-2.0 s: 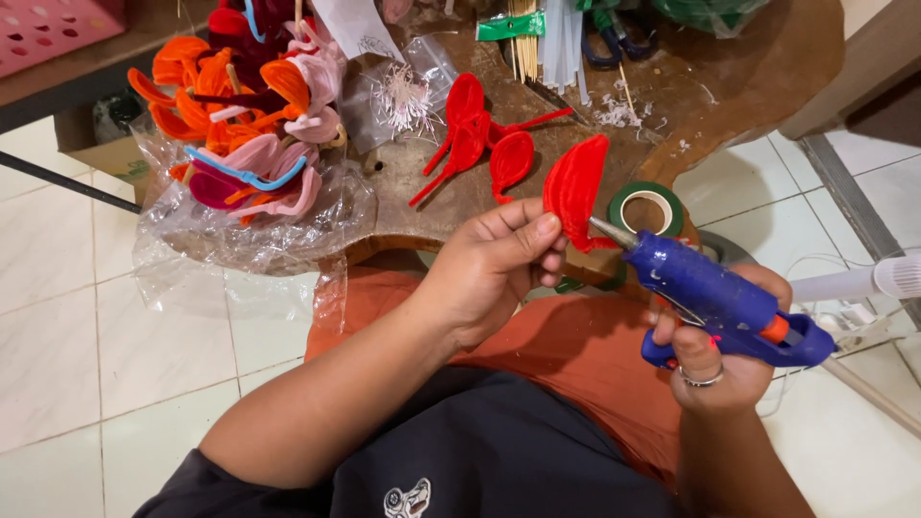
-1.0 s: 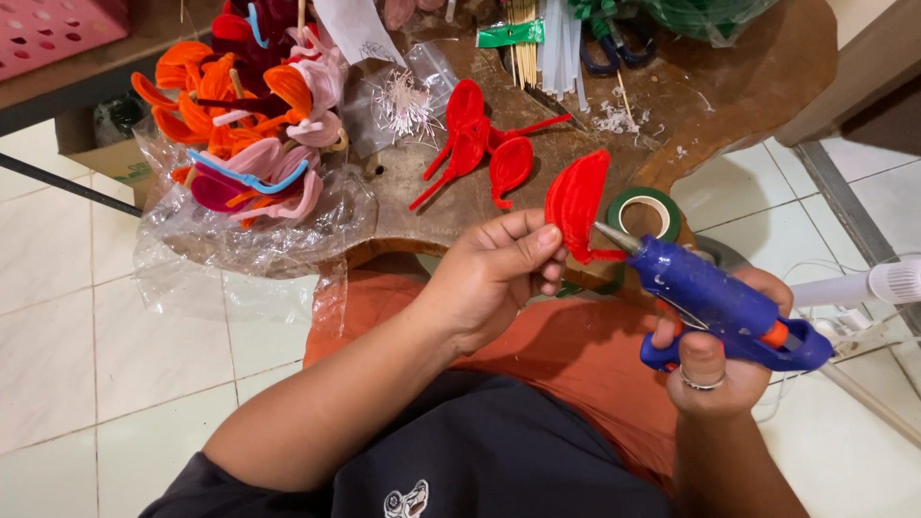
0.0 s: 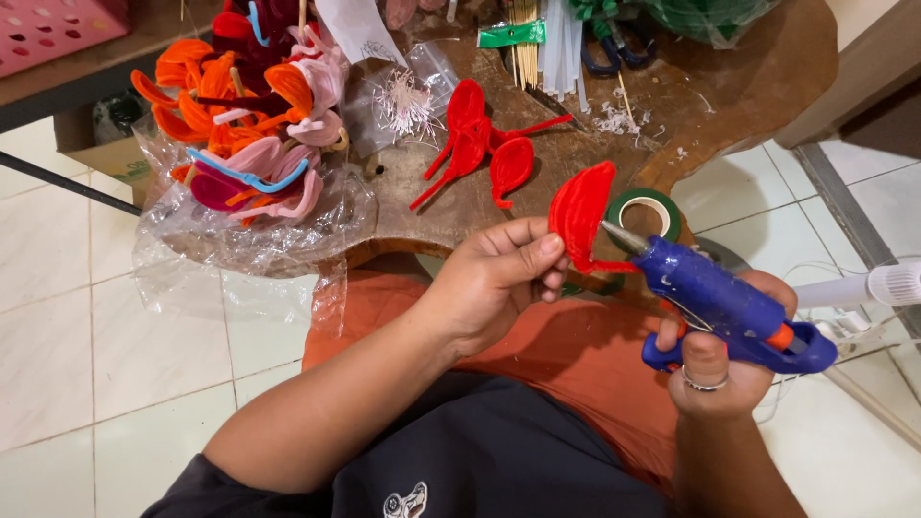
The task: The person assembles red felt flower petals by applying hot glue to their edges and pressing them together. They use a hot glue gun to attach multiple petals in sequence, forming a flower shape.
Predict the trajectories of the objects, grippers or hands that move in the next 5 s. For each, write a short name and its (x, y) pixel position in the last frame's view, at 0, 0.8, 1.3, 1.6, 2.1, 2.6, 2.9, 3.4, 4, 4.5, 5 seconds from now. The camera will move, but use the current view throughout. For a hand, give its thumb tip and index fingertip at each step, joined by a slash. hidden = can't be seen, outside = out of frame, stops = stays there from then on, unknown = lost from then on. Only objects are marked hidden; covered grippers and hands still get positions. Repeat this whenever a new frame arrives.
blue hot glue gun: (718, 301) (724, 294) (726, 292) (717, 296) (713, 293) (716, 294) (716, 297) (712, 300) (707, 301) (697, 300) (687, 299)
red felt petal: (581, 210) (586, 213) (578, 212) (575, 212) (576, 214) (576, 214) (576, 212) (581, 209) (569, 203) (564, 194) (567, 190)
right hand: (700, 332)/(735, 293) (701, 327)/(742, 288) (705, 330)/(765, 290) (700, 335)/(740, 287) (704, 335)/(739, 288) (701, 330)/(746, 300) (701, 330)/(736, 304) (695, 332)/(737, 301) (698, 338)/(727, 292) (691, 340)/(715, 291) (679, 337)/(701, 280)

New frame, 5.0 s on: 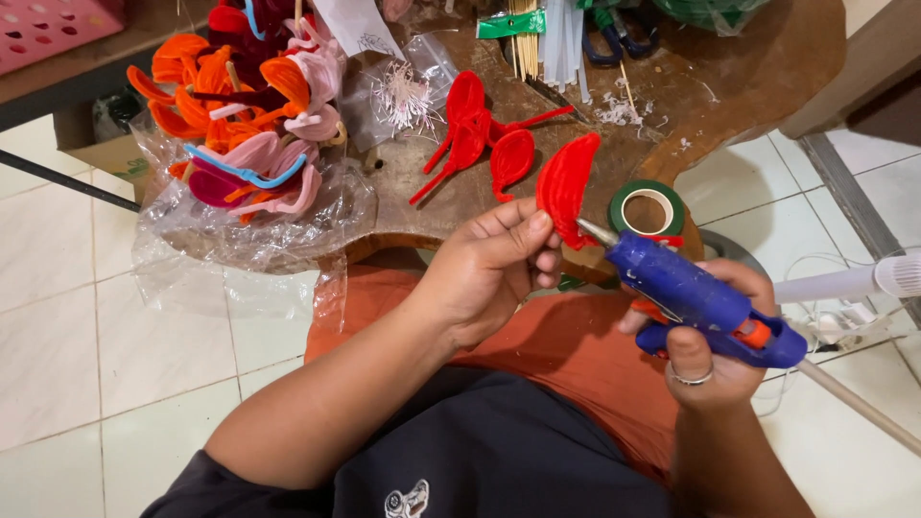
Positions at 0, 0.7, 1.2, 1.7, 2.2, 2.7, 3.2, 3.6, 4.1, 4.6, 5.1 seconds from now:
blue hot glue gun: (688, 294) (704, 299) (707, 301) (697, 304) (694, 301) (692, 299) (695, 298) stops
right hand: (680, 332)/(703, 274) (695, 323)/(743, 291) (696, 327)/(742, 294) (684, 328)/(734, 301) (683, 328)/(735, 299) (681, 326)/(732, 297) (682, 333)/(728, 287) (710, 352)/(736, 285) (717, 338)/(742, 282) (701, 324)/(758, 293) (702, 324)/(742, 293)

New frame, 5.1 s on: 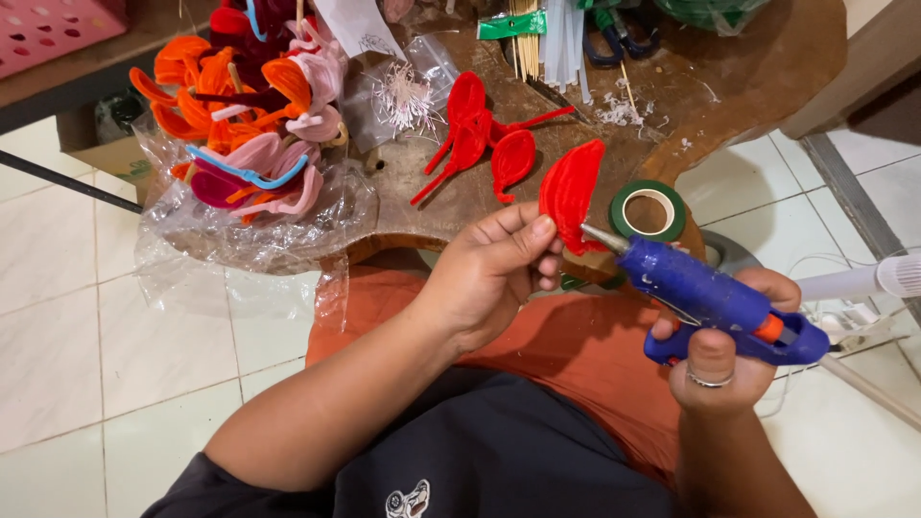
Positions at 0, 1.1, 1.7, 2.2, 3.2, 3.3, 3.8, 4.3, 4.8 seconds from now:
blue hot glue gun: (702, 294) (702, 290) (688, 292) (695, 190) (607, 133) (602, 153) (602, 153) (641, 151) (761, 85)
red felt petal: (570, 190) (554, 171) (552, 169) (401, 100) (430, 125) (431, 134) (425, 146) (441, 143) (448, 139)
green tape roll: (648, 211) (648, 211) (648, 211) (648, 211) (648, 211) (648, 211) (597, 233) (581, 215) (581, 215)
left hand: (550, 226)/(554, 233) (540, 214)/(538, 220) (535, 209)/(532, 218) (384, 171)/(389, 146) (404, 164)/(412, 151) (405, 171)/(415, 156) (403, 199)/(411, 182) (414, 195)/(424, 179) (420, 192)/(429, 174)
right hand: (704, 323)/(744, 292) (715, 328)/(757, 289) (689, 327)/(726, 291) (734, 194)/(721, 189) (675, 134)/(688, 151) (683, 143)/(694, 158) (594, 266)/(600, 244) (692, 190)/(701, 165) (771, 107)/(788, 98)

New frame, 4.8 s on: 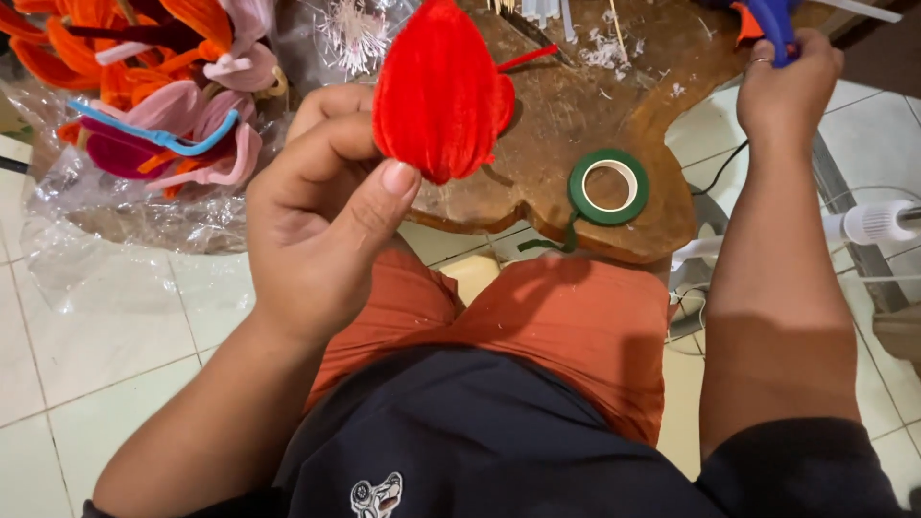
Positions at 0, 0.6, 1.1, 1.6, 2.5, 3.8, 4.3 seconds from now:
blue hot glue gun: (766, 17) outside stops
red felt petal: (436, 92) (441, 104) (422, 88) (519, 109) (564, 97) (585, 112) (595, 117)
red felt petal: (502, 104) (502, 104) (500, 96) (642, 119) (678, 131) (724, 151) (724, 140)
left hand: (402, 167)/(412, 140) (415, 170)/(424, 155) (390, 148)/(403, 136) (492, 174)/(494, 167) (534, 155)/(539, 143) (550, 163)/(554, 159) (565, 172)/(565, 163)
right hand: (771, 43)/(789, 33) (517, 105)/(511, 107) (496, 116)/(519, 123) (634, 146)/(615, 146) (607, 171)/(613, 145) (623, 191)/(628, 169) (638, 186)/(637, 163)

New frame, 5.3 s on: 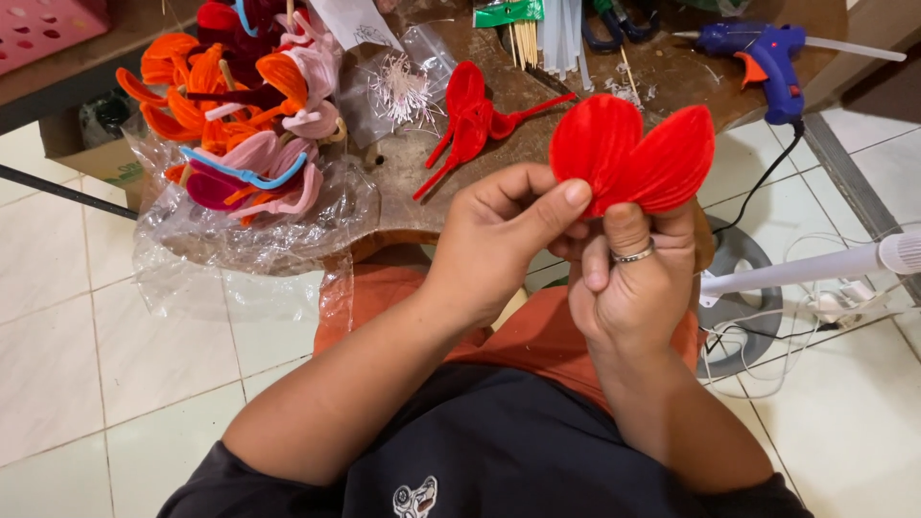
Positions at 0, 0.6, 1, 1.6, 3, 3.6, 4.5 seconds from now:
red felt petal: (594, 148) (601, 149) (583, 153) (580, 171) (579, 175) (593, 176) (585, 175)
red felt petal: (669, 160) (672, 163) (653, 156) (643, 186) (643, 189) (657, 191) (648, 185)
left hand: (582, 195)/(578, 208) (596, 204)/(594, 218) (593, 208)/(592, 206) (586, 225)/(582, 220) (585, 231)/(582, 223) (593, 228)/(590, 222) (593, 218)/(586, 218)
right hand: (626, 204)/(638, 176) (622, 204)/(626, 192) (615, 199)/(623, 189) (639, 209)/(625, 181) (605, 229)/(611, 201) (603, 207)/(612, 190) (613, 196)/(605, 202)

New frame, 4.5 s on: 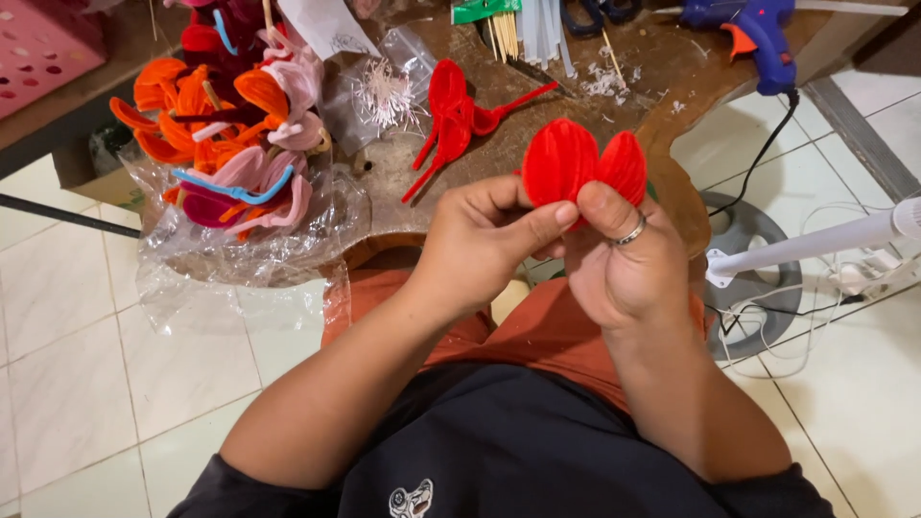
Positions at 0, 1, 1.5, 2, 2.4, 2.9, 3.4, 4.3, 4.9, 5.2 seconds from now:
red felt petal: (558, 164) (548, 164) (563, 194) (550, 207) (545, 206) (546, 209) (546, 209) (543, 177) (544, 173) (565, 180)
red felt petal: (620, 170) (614, 168) (640, 188) (620, 198) (617, 198) (622, 195) (622, 195) (613, 173) (615, 167) (627, 176)
left hand: (570, 208)/(564, 208) (579, 211)/(577, 203) (581, 248)/(577, 254) (577, 252)/(574, 246) (576, 246)/(574, 236) (578, 254)/(576, 249) (579, 251)/(577, 244) (550, 202)/(560, 213) (566, 216)/(557, 218) (581, 229)/(567, 233)
right hand: (585, 184)/(578, 190) (570, 200)/(574, 209) (589, 227)/(591, 209) (589, 228)/(588, 172) (589, 211)/(586, 172) (598, 197)/(590, 176) (599, 196)/(585, 195) (612, 205)/(597, 192) (585, 225)/(593, 201) (586, 243)/(601, 203)

